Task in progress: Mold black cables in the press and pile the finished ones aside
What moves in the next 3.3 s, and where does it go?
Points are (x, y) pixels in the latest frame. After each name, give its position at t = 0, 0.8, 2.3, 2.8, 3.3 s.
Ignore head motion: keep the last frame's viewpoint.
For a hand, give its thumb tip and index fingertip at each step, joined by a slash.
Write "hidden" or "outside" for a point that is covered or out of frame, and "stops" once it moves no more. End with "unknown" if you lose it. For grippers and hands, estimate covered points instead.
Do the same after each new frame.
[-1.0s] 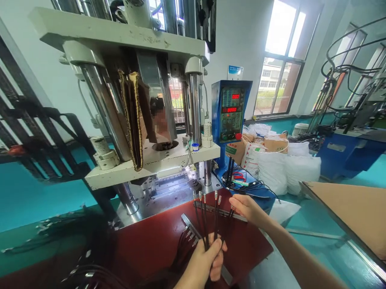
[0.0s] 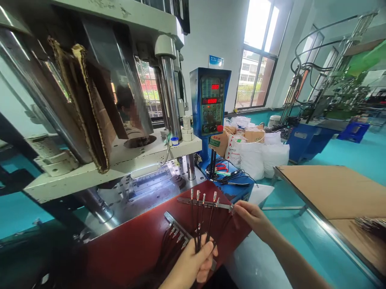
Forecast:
slotted metal fixture bar: (182, 231) (182, 231) hidden hidden (191, 230)
bunch of black cables with metal plugs: (203, 231) (205, 238) outside outside outside
row of black cables with metal plugs: (168, 252) (168, 252) hidden hidden (161, 266)
left hand: (214, 239)/(214, 251) (218, 252)/(217, 268) outside outside outside
right hand: (234, 205)/(233, 217) (209, 201)/(210, 202) unknown

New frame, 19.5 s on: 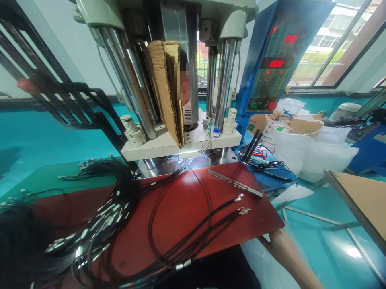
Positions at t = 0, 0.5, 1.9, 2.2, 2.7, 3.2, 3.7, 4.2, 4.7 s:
slotted metal fixture bar: (235, 183) (235, 183) (235, 183) (235, 183) (235, 183) (235, 183) (235, 183) (232, 183) (237, 195)
bunch of black cables with metal plugs: (229, 215) (226, 213) (233, 212) (236, 213) (222, 202) (221, 207) (224, 211) (223, 207) (225, 205)
right hand: (261, 236)/(261, 229) (240, 219)/(233, 219) (239, 194)/(228, 188) (241, 197)/(229, 186) unknown

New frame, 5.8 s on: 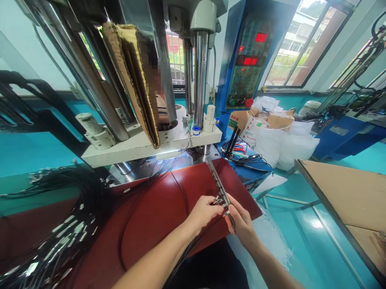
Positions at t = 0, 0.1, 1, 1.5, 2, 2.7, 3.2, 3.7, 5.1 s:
bunch of black cables with metal plugs: (214, 204) (214, 204) (210, 198) (214, 197) (213, 199) (212, 201) (209, 200) (212, 203) (205, 208)
left hand: (223, 209)/(221, 212) (223, 209)/(221, 212) (219, 200)/(216, 200) (215, 195)/(217, 197) (220, 197)/(220, 202) (219, 200)/(218, 205) (216, 197)/(213, 204) (217, 202)/(216, 209) (203, 186)/(207, 193)

